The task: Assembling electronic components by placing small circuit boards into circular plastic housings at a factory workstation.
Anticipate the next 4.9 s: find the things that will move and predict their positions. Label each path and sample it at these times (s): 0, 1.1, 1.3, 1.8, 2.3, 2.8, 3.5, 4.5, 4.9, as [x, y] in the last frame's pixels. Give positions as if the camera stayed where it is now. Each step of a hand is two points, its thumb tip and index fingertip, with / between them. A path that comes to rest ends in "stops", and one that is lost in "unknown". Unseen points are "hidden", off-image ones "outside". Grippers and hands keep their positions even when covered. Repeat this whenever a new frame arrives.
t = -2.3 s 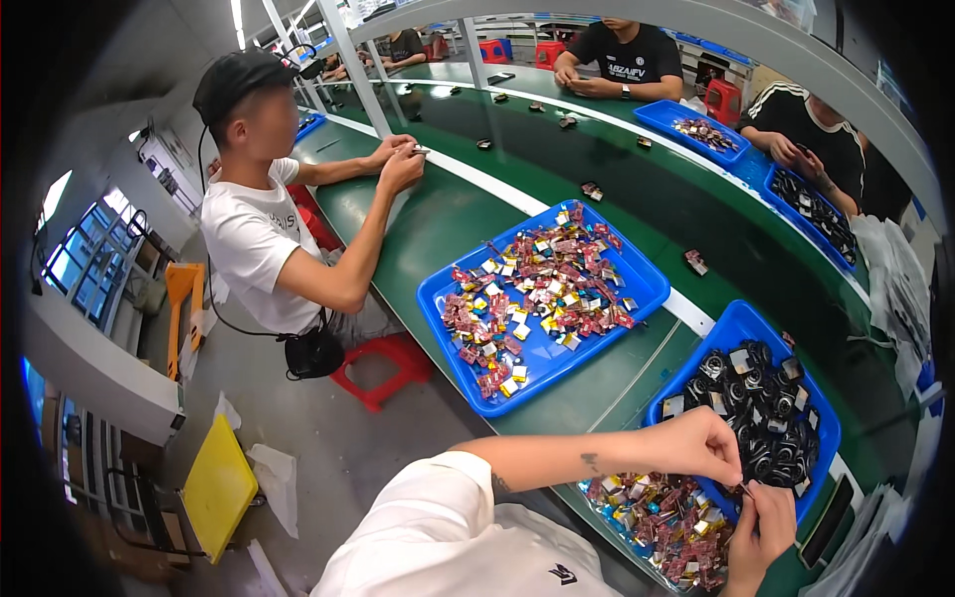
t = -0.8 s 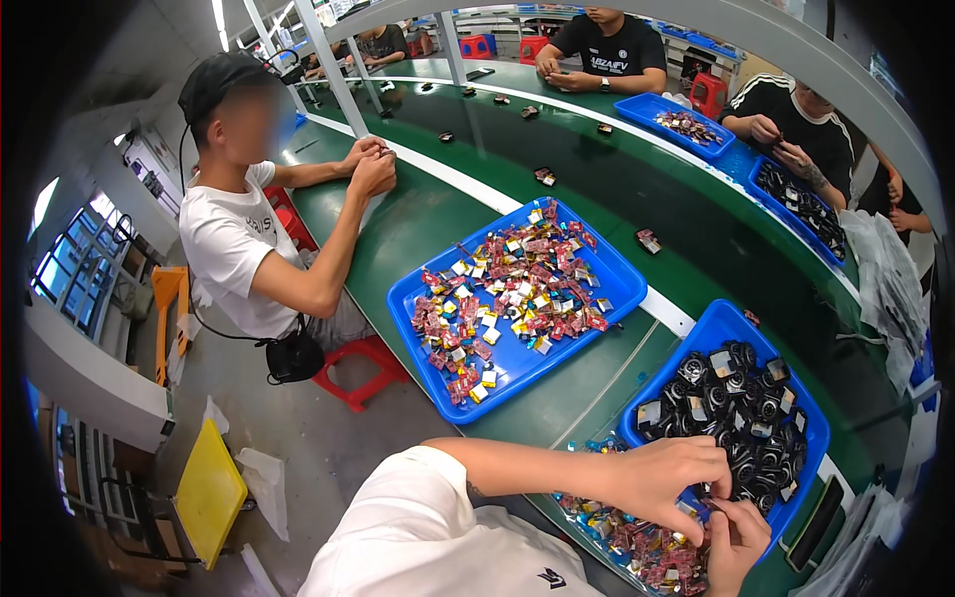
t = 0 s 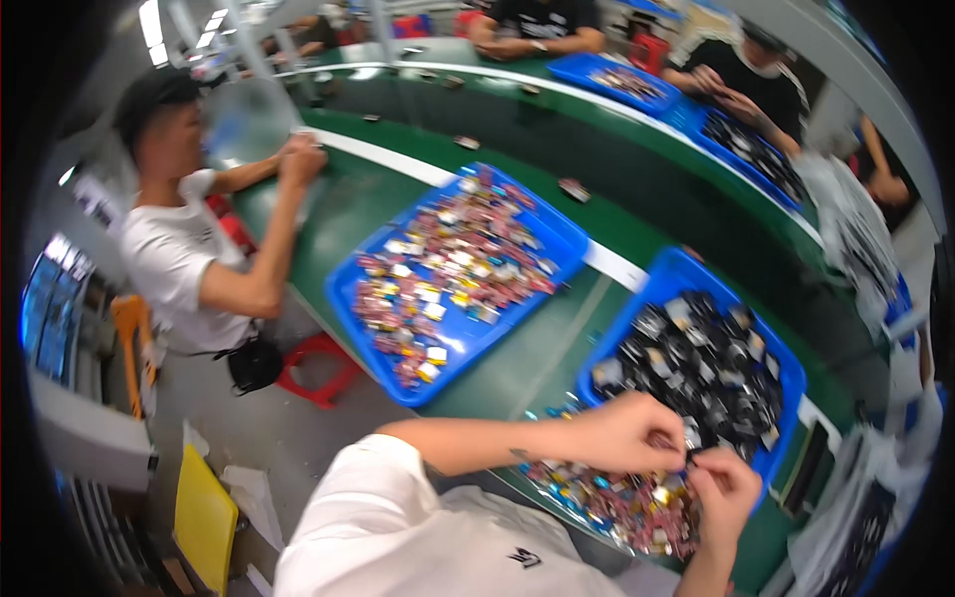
red circuit board with battery: [686, 460] [661, 425] [663, 420] [665, 423] [659, 437] [656, 436] [662, 445] [688, 441] [719, 434]
black plastic housing: hidden hidden hidden [741, 437] [703, 446] [689, 450] [693, 452] [705, 449] [730, 444]
left hand: [673, 466]/[672, 460] [669, 445]/[673, 441] [668, 437]/[670, 433] [667, 445]/[668, 439] [662, 451]/[663, 447] [659, 445]/[659, 441] [661, 451]/[669, 443] [668, 447]/[660, 437] [690, 422]/[680, 414]
right hand: [690, 473]/[695, 462] [667, 468]/[675, 469] [671, 462]/[676, 445] [715, 433]/[734, 437] [678, 455]/[698, 415] [673, 456]/[677, 427] [686, 448]/[686, 430] [688, 453]/[695, 432] [718, 447]/[740, 406]

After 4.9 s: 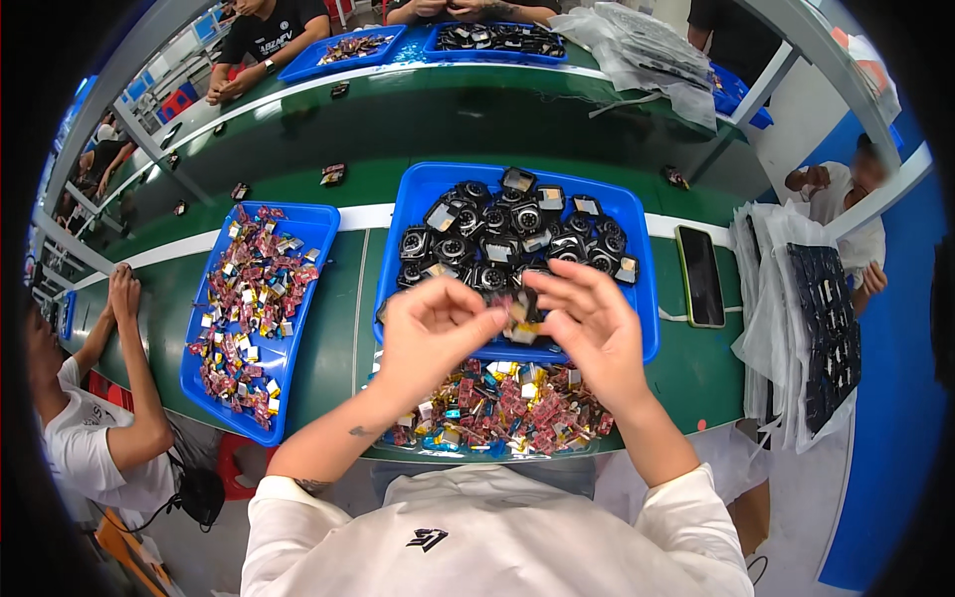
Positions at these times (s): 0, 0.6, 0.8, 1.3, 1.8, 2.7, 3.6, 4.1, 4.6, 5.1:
red circuit board with battery: [504, 307] [501, 155] [493, 159] stops
black plastic housing: [522, 310] [510, 160] [498, 163] stops
red circuit board with battery: hidden hidden hidden hidden [503, 353] [499, 363] [504, 355] [470, 353] [473, 360] [454, 344]
left hand: [501, 309]/[487, 308] [497, 155]/[474, 143] [503, 142]/[486, 141] [472, 307]/[469, 304] [487, 359]/[496, 332] [488, 374]/[486, 364] [495, 367]/[490, 350] [494, 364]/[494, 355] [493, 370]/[494, 364] [483, 354]/[483, 350]
right hand: [552, 317]/[554, 264] [550, 309]/[547, 296] [529, 339]/[533, 321] [489, 384]/[504, 366] [519, 361]/[518, 349] [512, 367]/[515, 355] [515, 368]/[513, 351] [520, 362]/[507, 347] [521, 357]/[523, 346] [553, 319]/[544, 289]

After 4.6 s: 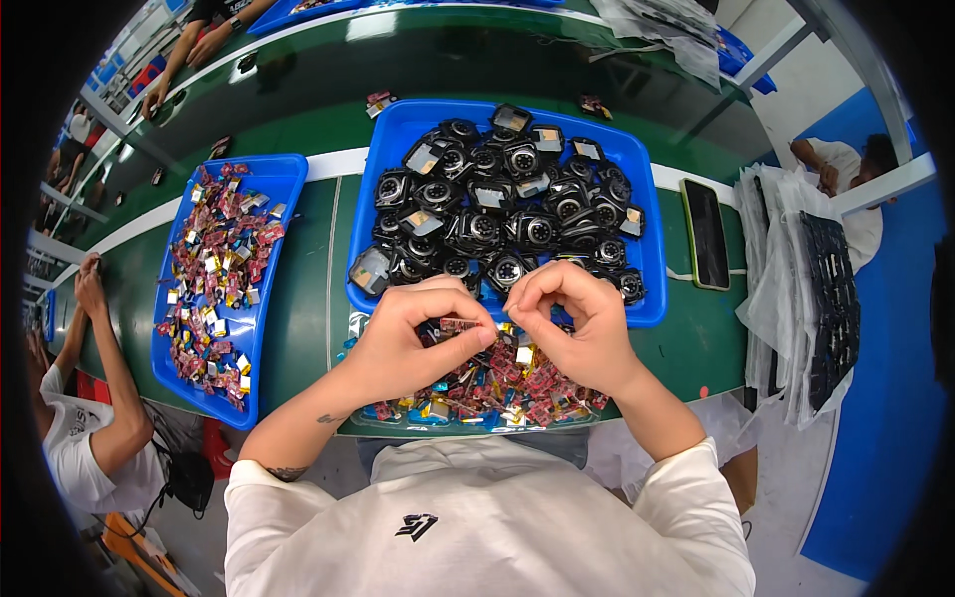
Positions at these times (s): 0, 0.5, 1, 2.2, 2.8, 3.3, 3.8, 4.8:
red circuit board with battery: [460, 324] [437, 307] [431, 308] [449, 314] [451, 315] [472, 308] [486, 311] [486, 317]
black plastic housing: hidden [574, 285] [558, 274] [497, 306] [494, 307] [508, 305] [516, 304] [506, 317]
left hand: [483, 334]/[483, 328] [471, 318]/[470, 312] [471, 317]/[470, 308] [471, 319]/[468, 312] [479, 319]/[476, 306] [481, 318]/[483, 298] [479, 330]/[473, 321] [475, 327]/[471, 313]
right hand: [515, 320]/[517, 306] [551, 275]/[541, 240] [554, 283]/[575, 271] [500, 320]/[491, 288] [504, 312]/[496, 289] [513, 296]/[513, 279] [509, 304]/[510, 286] [501, 325]/[504, 304]

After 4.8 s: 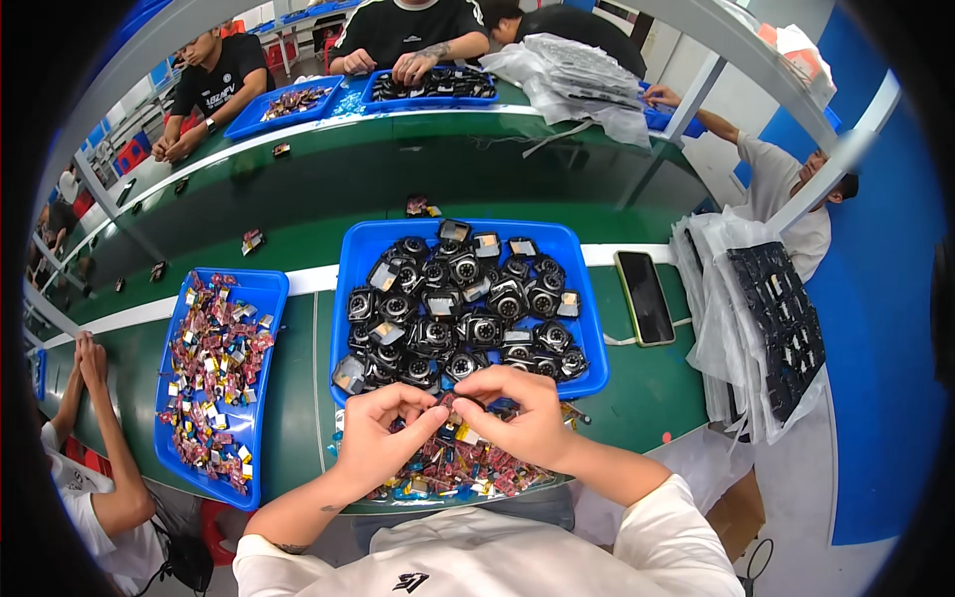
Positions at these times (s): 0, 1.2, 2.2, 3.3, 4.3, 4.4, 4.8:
red circuit board with battery: [446, 404] [581, 214] [554, 215] stops
black plastic housing: [463, 403] [589, 218] [557, 220] stops
red circuit board with battery: hidden hidden hidden hidden [484, 348] [477, 340] [462, 328]
left hand: [440, 414]/[436, 403] [438, 388]/[422, 402] [438, 394]/[407, 417] [452, 409]/[455, 390] [487, 364]/[485, 332] [481, 365]/[476, 331] [449, 351]/[442, 336]
right hand: [460, 409]/[459, 393] [592, 201]/[602, 201] [534, 540]/[561, 580] [798, 532]/[858, 545] [492, 366]/[495, 354] [492, 340]/[486, 330] [529, 310]/[541, 283]

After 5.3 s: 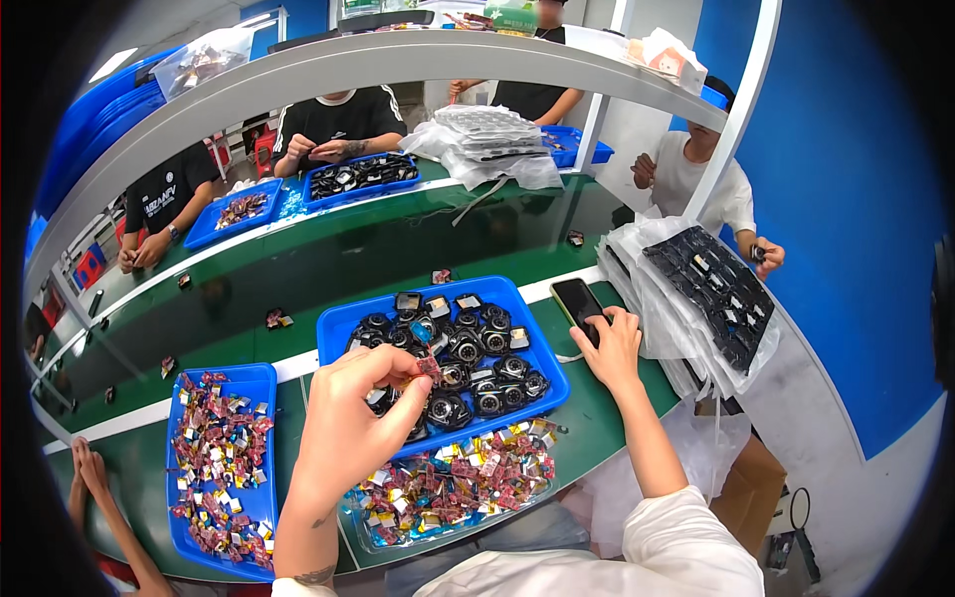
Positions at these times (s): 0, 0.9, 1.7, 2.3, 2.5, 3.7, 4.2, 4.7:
red circuit board with battery: [428, 367] [406, 347] [404, 336] [403, 336] [407, 342] [375, 353] [365, 347] [341, 337]
left hand: [422, 382]/[415, 378] [395, 362]/[396, 349] [379, 337]/[388, 343] [400, 350]/[388, 336] [406, 350]/[397, 329] [404, 346]/[402, 346] [396, 341]/[397, 341] [371, 328]/[373, 336]
right hand: [575, 332]/[591, 319] [417, 330]/[421, 323] [421, 329]/[417, 318] [419, 329]/[408, 315] [421, 328]/[412, 316] [427, 325]/[422, 333] [427, 330]/[429, 318] [418, 358]/[418, 350]

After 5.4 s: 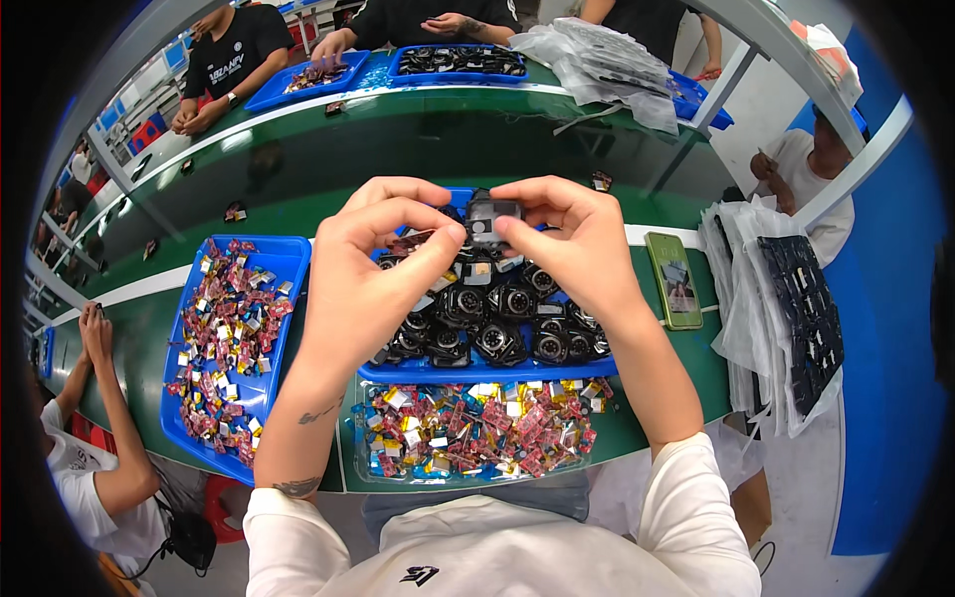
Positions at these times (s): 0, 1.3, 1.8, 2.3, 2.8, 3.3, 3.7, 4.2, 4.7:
red circuit board with battery: [418, 237] [436, 260] [472, 233] [494, 221] [479, 277] [550, 287] [619, 153] [644, 190] [606, 212]
black plastic housing: [492, 221] [493, 240] [510, 223] [516, 219] [501, 304] [578, 301] [626, 160] [650, 195] [611, 216]
left hand: [452, 234]/[451, 233] [459, 248]/[459, 244] [460, 249]/[459, 231] [477, 243]/[467, 233] [433, 300]/[432, 287] [421, 294]/[428, 267] [368, 218]/[378, 176] [329, 184]/[344, 164] [388, 193]/[381, 222]
right hand: [503, 223]/[496, 194] [484, 247]/[472, 223] [507, 219]/[504, 202] [504, 238]/[509, 216] [470, 320]/[462, 298] [475, 333]/[466, 323] [642, 173]/[636, 165] [656, 195]/[661, 193] [469, 428]/[461, 400]

